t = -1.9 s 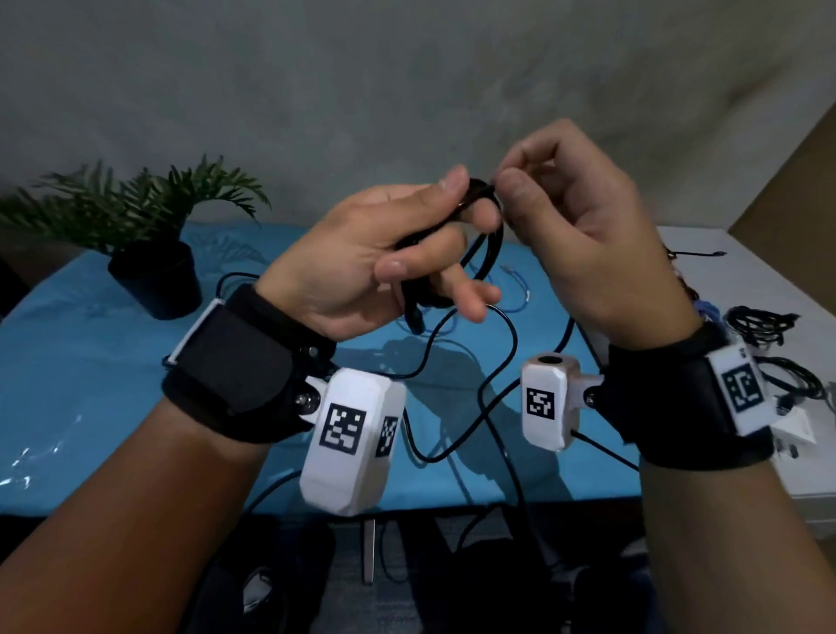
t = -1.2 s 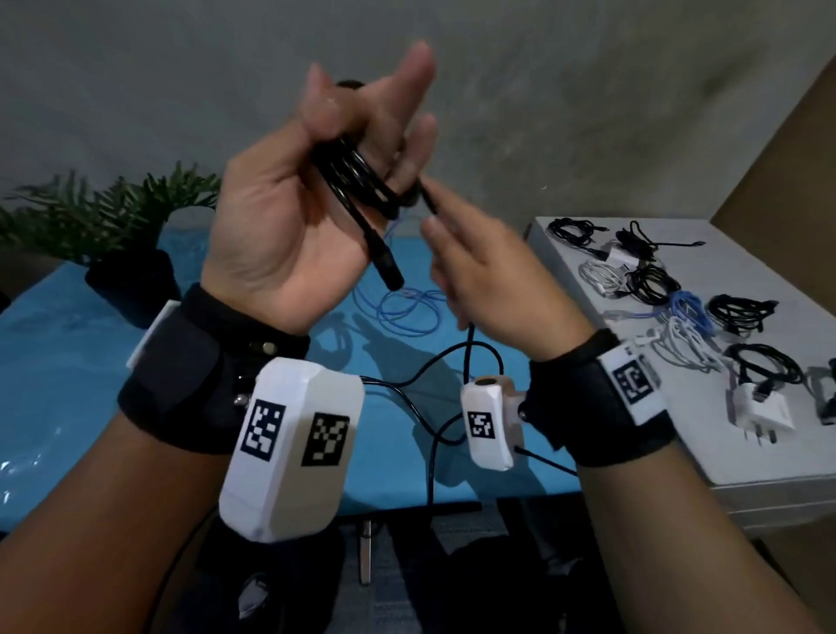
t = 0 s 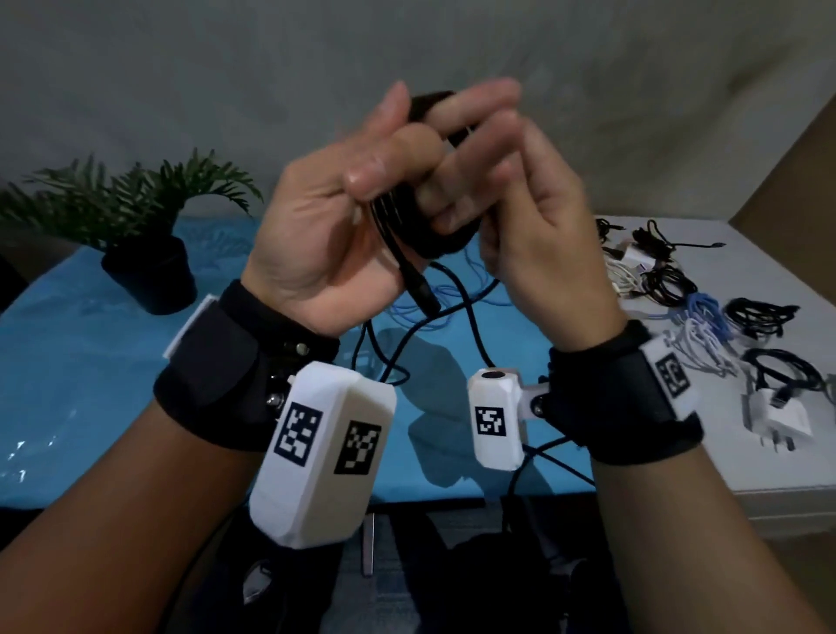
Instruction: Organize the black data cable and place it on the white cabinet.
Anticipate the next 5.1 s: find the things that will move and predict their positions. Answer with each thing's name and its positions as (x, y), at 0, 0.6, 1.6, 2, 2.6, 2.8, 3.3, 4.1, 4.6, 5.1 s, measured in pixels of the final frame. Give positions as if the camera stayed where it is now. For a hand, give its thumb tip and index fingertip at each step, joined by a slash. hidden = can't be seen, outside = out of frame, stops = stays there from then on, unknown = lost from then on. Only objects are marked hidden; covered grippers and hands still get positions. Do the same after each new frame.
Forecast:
black data cable: (421, 216) (364, 133) (389, 165) (358, 111) (473, 245) (439, 246) (451, 204) (441, 210) (404, 130) (392, 227)
left hand: (390, 101)/(470, 113) (397, 161)/(405, 154) (384, 85)/(431, 71) (395, 128)/(403, 126) (492, 185)/(516, 240) (422, 118)/(481, 162) (443, 101)/(491, 162) (454, 127)/(503, 146) (444, 153)/(445, 149) (404, 244)/(374, 268)
right hand: (498, 146)/(470, 178) (379, 271)/(415, 301) (450, 184)/(437, 222) (388, 274)/(407, 297) (590, 87)/(541, 159) (510, 115)/(432, 173) (517, 118)/(484, 159) (496, 129)/(427, 164) (402, 286)/(397, 300) (411, 290)/(418, 297)

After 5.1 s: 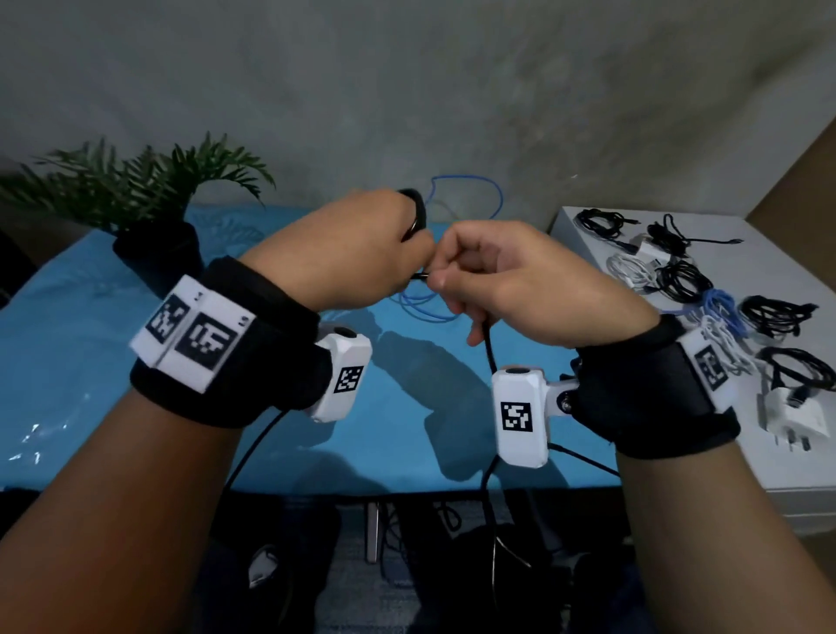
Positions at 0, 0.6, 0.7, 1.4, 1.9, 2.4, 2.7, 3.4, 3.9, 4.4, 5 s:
black data cable: (414, 214) (425, 216) (422, 198) (354, 155) (441, 240) (483, 215) (399, 143) (451, 247) (471, 218) (455, 196) (461, 196)
left hand: (425, 232)/(395, 256) (448, 166)/(439, 210) (420, 138)/(425, 177) (335, 80)/(359, 92) (473, 193)/(465, 277) (493, 135)/(549, 165) (372, 63)/(435, 55) (493, 247)/(447, 313) (454, 144)/(478, 190) (455, 132)/(488, 156) (436, 71)/(459, 160)
right hand: (432, 279)/(439, 287) (486, 188)/(478, 219) (491, 193)/(479, 223) (400, 262)/(395, 265) (520, 184)/(516, 205) (551, 115)/(535, 148) (465, 199)/(454, 230) (489, 235)/(498, 258) (519, 113)/(460, 172) (516, 147)/(477, 159) (510, 122)/(460, 160)

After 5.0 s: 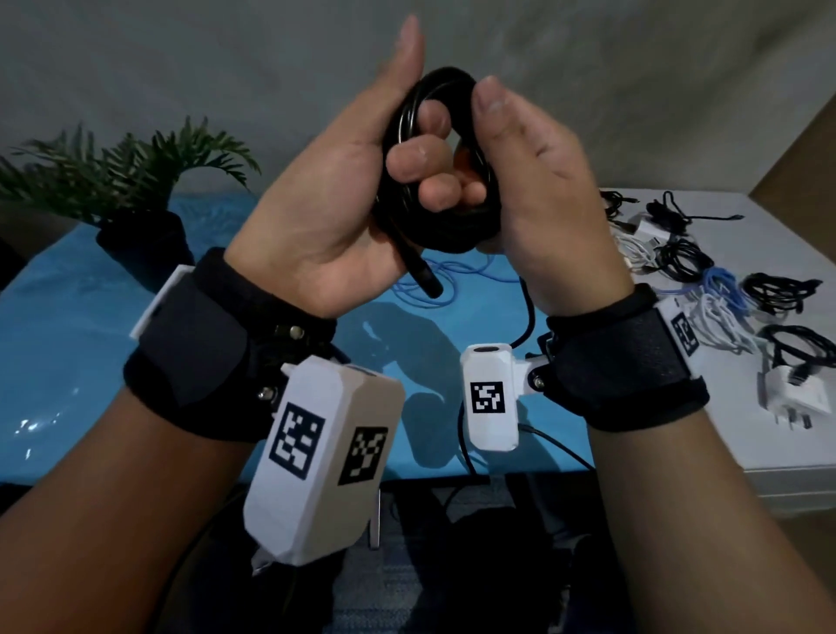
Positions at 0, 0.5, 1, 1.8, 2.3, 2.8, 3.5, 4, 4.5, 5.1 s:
black data cable: (439, 170) (435, 139) (323, 30) (428, 220) (377, 96) (413, 144) (446, 205) (458, 167) (456, 230) (506, 220)
right hand: (489, 88)/(439, 133) (524, 85)/(464, 133) (395, 218)/(368, 208) (484, 162)/(521, 124) (460, 147)/(450, 178) (417, 234)/(420, 274) (463, 87)/(447, 123) (485, 89)/(450, 117) (439, 166)/(421, 182) (520, 89)/(503, 115)

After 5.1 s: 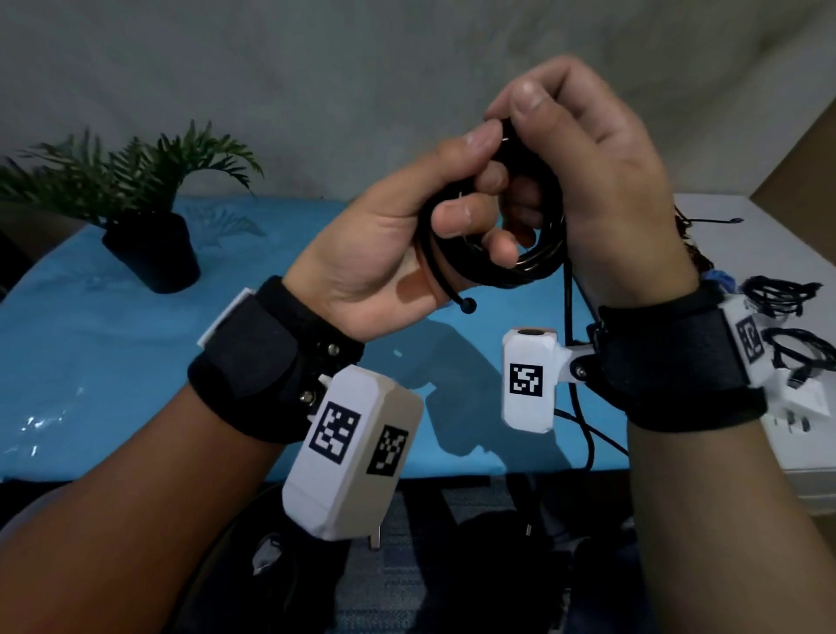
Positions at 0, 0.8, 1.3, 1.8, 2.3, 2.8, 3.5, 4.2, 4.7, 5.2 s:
black data cable: (503, 222) (385, 123) (333, 63) (428, 232) (418, 138) (416, 185) (417, 249) (369, 226) (425, 240) (448, 220)
left hand: (493, 137)/(520, 172) (349, 39)/(356, 77) (373, 66)/(365, 96) (458, 170)/(431, 247) (374, 67)/(404, 119) (410, 93)/(403, 148) (447, 144)/(437, 213) (394, 170)/(364, 201) (433, 146)/(436, 198) (405, 187)/(402, 199)
right hand: (516, 95)/(500, 120) (449, 161)/(432, 192) (352, 245)/(370, 279) (430, 162)/(498, 207) (482, 100)/(431, 150) (459, 127)/(443, 151) (424, 172)/(400, 139) (460, 154)/(452, 149) (432, 160)/(406, 154) (448, 157)/(442, 148)

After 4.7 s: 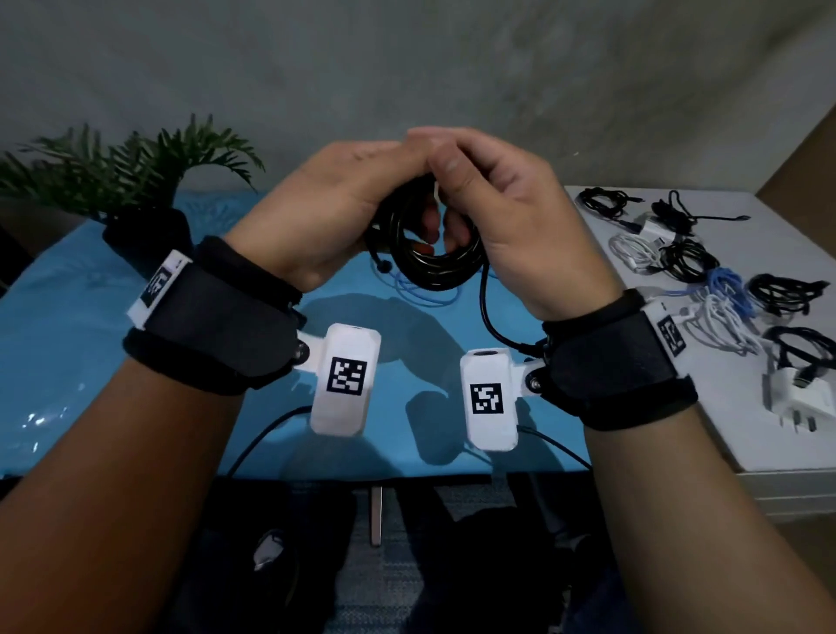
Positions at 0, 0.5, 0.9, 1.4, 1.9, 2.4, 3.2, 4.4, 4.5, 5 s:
black data cable: (431, 238) (454, 217) (453, 225) (433, 232) (438, 241) (432, 244) (450, 258) (428, 178) (445, 192) (442, 218)
left hand: (440, 142)/(442, 195) (411, 184)/(408, 196) (453, 196)/(424, 186) (448, 209)/(440, 196) (443, 195)/(454, 192) (399, 191)/(405, 188) (446, 171)/(438, 239) (387, 103)/(397, 151) (409, 118)/(419, 162) (418, 133)/(415, 182)
right hand: (440, 156)/(412, 150) (455, 153)/(449, 144) (469, 144)/(448, 151) (426, 157)/(408, 156) (425, 159)/(412, 159) (393, 182)/(387, 168) (440, 167)/(413, 181) (454, 204)/(436, 209) (457, 200)/(442, 207) (468, 152)/(423, 176)

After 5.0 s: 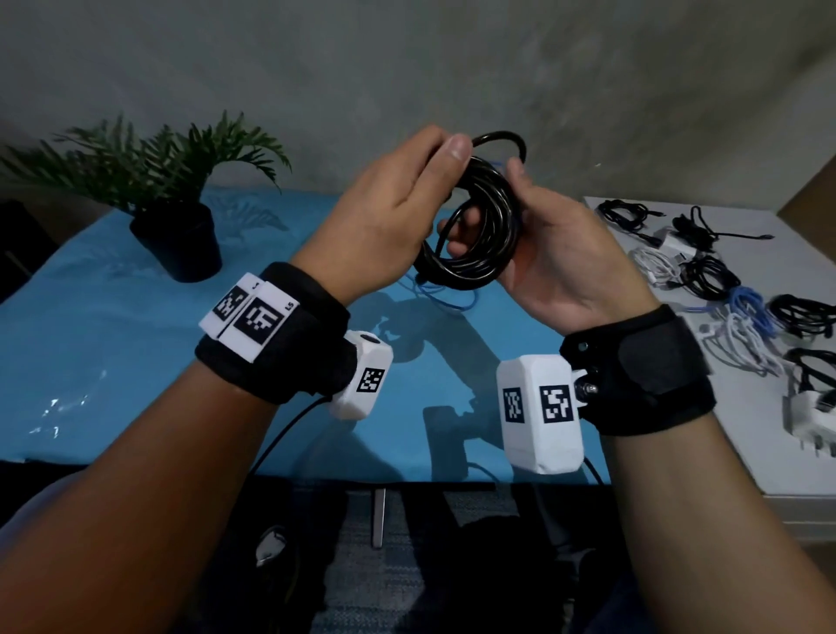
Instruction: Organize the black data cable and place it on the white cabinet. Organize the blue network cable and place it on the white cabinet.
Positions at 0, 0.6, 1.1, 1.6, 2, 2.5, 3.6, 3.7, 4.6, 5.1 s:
black data cable: (473, 225) (465, 231) (456, 241) (446, 209) (467, 192) (677, 159) (789, 259) (795, 258) (784, 249) (784, 249)
blue network cable: (444, 294) (444, 294) (444, 294) (444, 294) (444, 294) (444, 294) (444, 294) (444, 294) (476, 230) (477, 200)
left hand: (457, 141)/(448, 188) (458, 152)/(452, 186) (455, 172)/(436, 190) (407, 143)/(416, 191) (399, 152)/(421, 188) (493, 389)/(465, 382) (490, 383)/(471, 371) (488, 388)/(471, 380) (468, 368)/(452, 368) (423, 253)/(424, 261)
right hand: (503, 161)/(455, 183) (446, 212)/(452, 198) (483, 268)/(441, 223) (454, 228)/(428, 204) (481, 220)/(459, 201) (627, 189)/(629, 181) (791, 251)/(791, 254) (791, 240)/(791, 251) (439, 319)/(438, 290) (420, 286)/(428, 245)

